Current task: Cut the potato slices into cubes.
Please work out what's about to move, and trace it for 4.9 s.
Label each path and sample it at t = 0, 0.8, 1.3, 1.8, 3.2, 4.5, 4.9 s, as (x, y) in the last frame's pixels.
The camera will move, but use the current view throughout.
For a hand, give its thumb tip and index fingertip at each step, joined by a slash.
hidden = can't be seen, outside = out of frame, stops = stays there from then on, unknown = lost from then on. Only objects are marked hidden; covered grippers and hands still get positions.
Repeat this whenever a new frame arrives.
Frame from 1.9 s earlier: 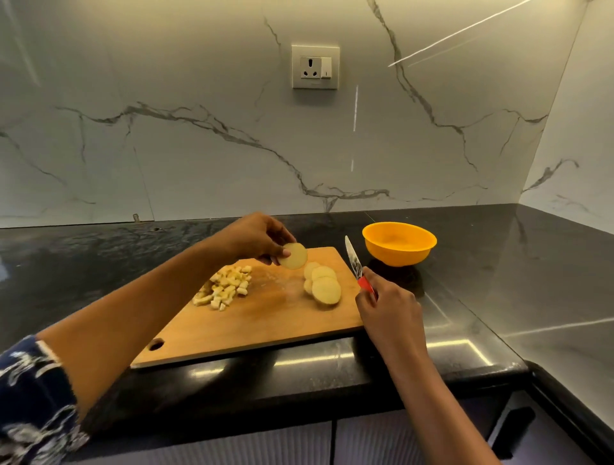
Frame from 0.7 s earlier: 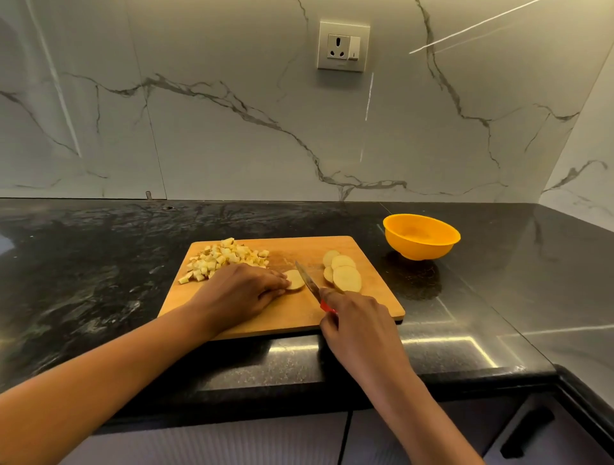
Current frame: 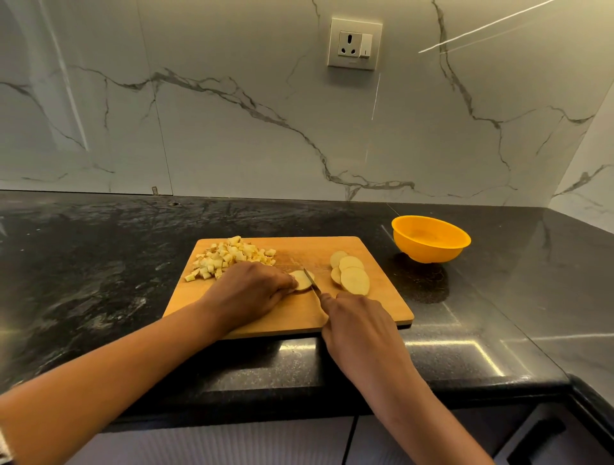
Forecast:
red-handled knife: (317, 290) (305, 280) (311, 288) (307, 288) (298, 294) (374, 314) (378, 270)
left hand: (291, 288)/(301, 278) (293, 289)/(301, 281) (292, 289)/(300, 277) (292, 285)/(296, 274) (290, 284)/(294, 275) (299, 291)/(312, 286) (299, 276)/(309, 267)
right hand: (326, 299)/(313, 279) (311, 294)/(305, 291) (316, 302)/(307, 282) (307, 294)/(300, 275) (301, 311)/(294, 286) (391, 320)/(380, 302) (389, 289)/(388, 276)

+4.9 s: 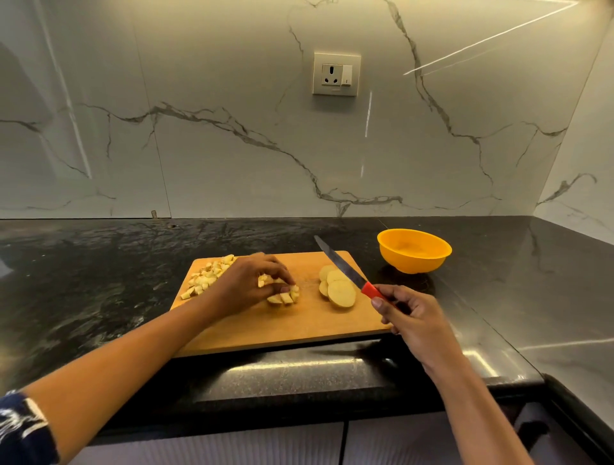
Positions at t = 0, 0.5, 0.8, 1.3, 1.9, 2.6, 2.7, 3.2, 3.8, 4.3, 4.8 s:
red-handled knife: (360, 281) (336, 282) (339, 281) (340, 282) (342, 283) (345, 284) (343, 287) (328, 312) (324, 310) (313, 309) (309, 310)
left hand: (287, 290)/(296, 281) (273, 294)/(287, 292) (277, 305)/(302, 278) (293, 305)/(292, 286) (271, 293)/(282, 288) (286, 298)/(297, 278) (279, 309)/(295, 277) (270, 300)/(274, 298) (279, 311)/(279, 267) (284, 305)/(290, 279) (287, 297)/(290, 274)
right hand: (370, 299)/(369, 287) (348, 297)/(347, 281) (350, 296)/(350, 279) (352, 294)/(353, 277) (353, 295)/(354, 277) (353, 297)/(356, 279) (352, 302)/(353, 285) (326, 351)/(334, 321) (322, 361)/(331, 329) (310, 348)/(320, 312) (317, 331)/(313, 290)

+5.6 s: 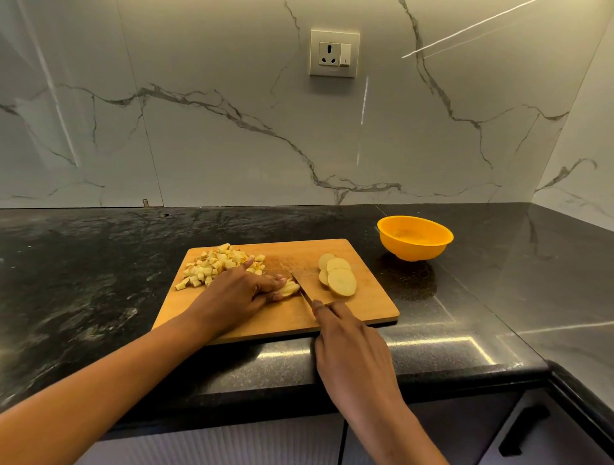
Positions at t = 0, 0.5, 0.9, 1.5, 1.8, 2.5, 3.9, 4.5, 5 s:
red-handled knife: (306, 296) (305, 294) (301, 293) (304, 308) (310, 291) (291, 308) (291, 306) (334, 269) (334, 271)
round potato slice: (286, 289) (286, 289) (286, 289) (287, 288) (284, 288) (291, 289) (284, 286) (288, 288) (274, 275)
left hand: (282, 286)/(288, 264) (281, 288)/(287, 271) (282, 289)/(288, 275) (284, 289)/(286, 275) (284, 286)/(286, 260) (283, 286)/(284, 274) (268, 284)/(271, 268) (305, 300)/(308, 270) (290, 275)/(290, 271)
right hand: (318, 318)/(310, 277) (310, 313)/(307, 270) (306, 315)/(305, 270) (308, 330)/(305, 282) (314, 300)/(312, 264) (296, 339)/(293, 285) (298, 328)/(291, 276) (339, 284)/(335, 251) (337, 285)/(337, 251)

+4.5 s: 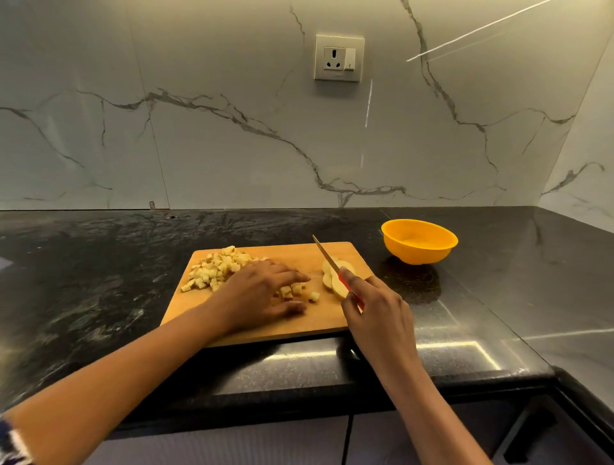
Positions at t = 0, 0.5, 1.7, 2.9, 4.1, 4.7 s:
red-handled knife: (338, 272) (338, 274) (335, 276) (334, 276) (375, 264) (358, 267)
round potato slice: (292, 290) (278, 278) hidden hidden hidden hidden
round potato slice: (327, 266) hidden hidden hidden (335, 260) (292, 277)
left hand: (308, 303)/(312, 273) (294, 278)/(294, 274) (255, 266)/(251, 264) (245, 247)/(247, 244) (333, 257)/(337, 253) (287, 267)/(292, 264)
right hand: (343, 287)/(339, 254) (341, 288)/(341, 254) (341, 289)/(339, 256) (342, 290)/(338, 258) (382, 272)/(381, 247) (362, 276)/(360, 250)

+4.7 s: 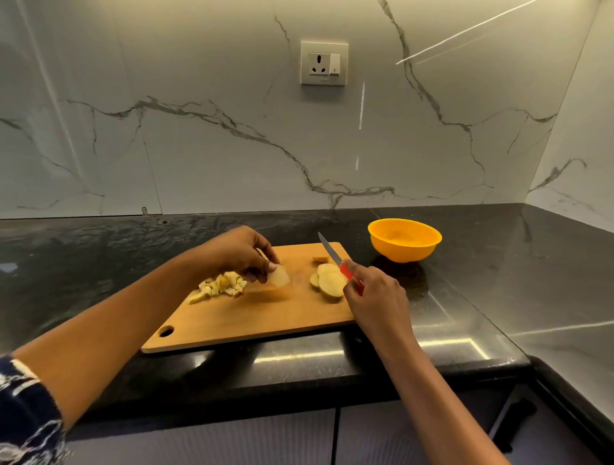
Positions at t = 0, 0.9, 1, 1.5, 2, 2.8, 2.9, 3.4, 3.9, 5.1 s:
red-handled knife: (342, 266) (278, 295) (276, 292) (283, 314) (273, 300) (283, 313) (296, 307) (314, 304) (310, 305) (295, 302)
round potato slice: (277, 276) (270, 290) (271, 290) (272, 290) (270, 290) (268, 290) (270, 290) (274, 292) stops
left hand: (274, 267)/(279, 264) (265, 296)/(270, 292) (266, 296)/(270, 291) (266, 298)/(270, 290) (257, 299)/(265, 295) (259, 298)/(265, 291) (261, 293)/(264, 283) (266, 291)/(282, 285) (277, 289)/(279, 276) (272, 291)/(276, 278)
right hand: (347, 274)/(345, 249) (281, 304)/(281, 270) (281, 300)/(279, 271) (292, 328)/(283, 287) (275, 309)/(274, 272) (292, 328)/(286, 284) (303, 316)/(299, 275) (321, 312)/(317, 275) (315, 309)/(310, 275) (298, 305)/(295, 274)

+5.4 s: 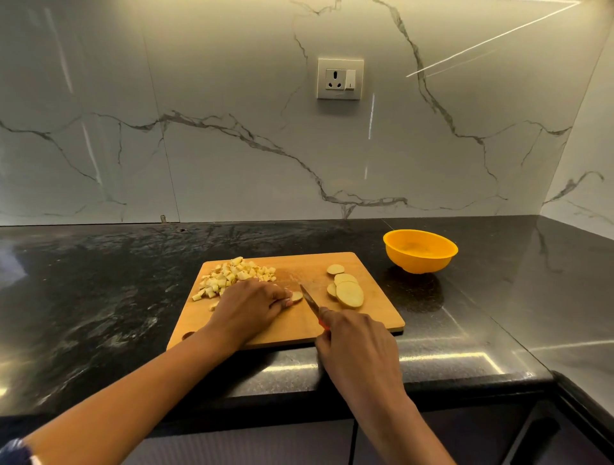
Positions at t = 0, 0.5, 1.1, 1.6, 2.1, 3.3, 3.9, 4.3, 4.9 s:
red-handled knife: (315, 308) (302, 305) (308, 307) (294, 299) (293, 310) (331, 292) (334, 292) stops
round potato slice: (295, 297) (294, 296) (290, 296) (294, 294) (292, 295) (289, 284) (290, 286) hidden hidden
left hand: (294, 294)/(295, 283) (292, 294)/(293, 283) (289, 295)/(288, 281) (291, 293)/(287, 283) (283, 291)/(284, 282) (296, 282)/(300, 278) (309, 292)/(309, 285) (262, 248)/(265, 247) (278, 266)/(280, 263)
right hand: (319, 311)/(313, 287) (309, 321)/(304, 293) (310, 311)/(306, 275) (293, 313)/(291, 293) (293, 317)/(291, 294) (338, 303)/(336, 276) (339, 301)/(339, 274) (340, 299)/(340, 274) (339, 296)/(340, 269)

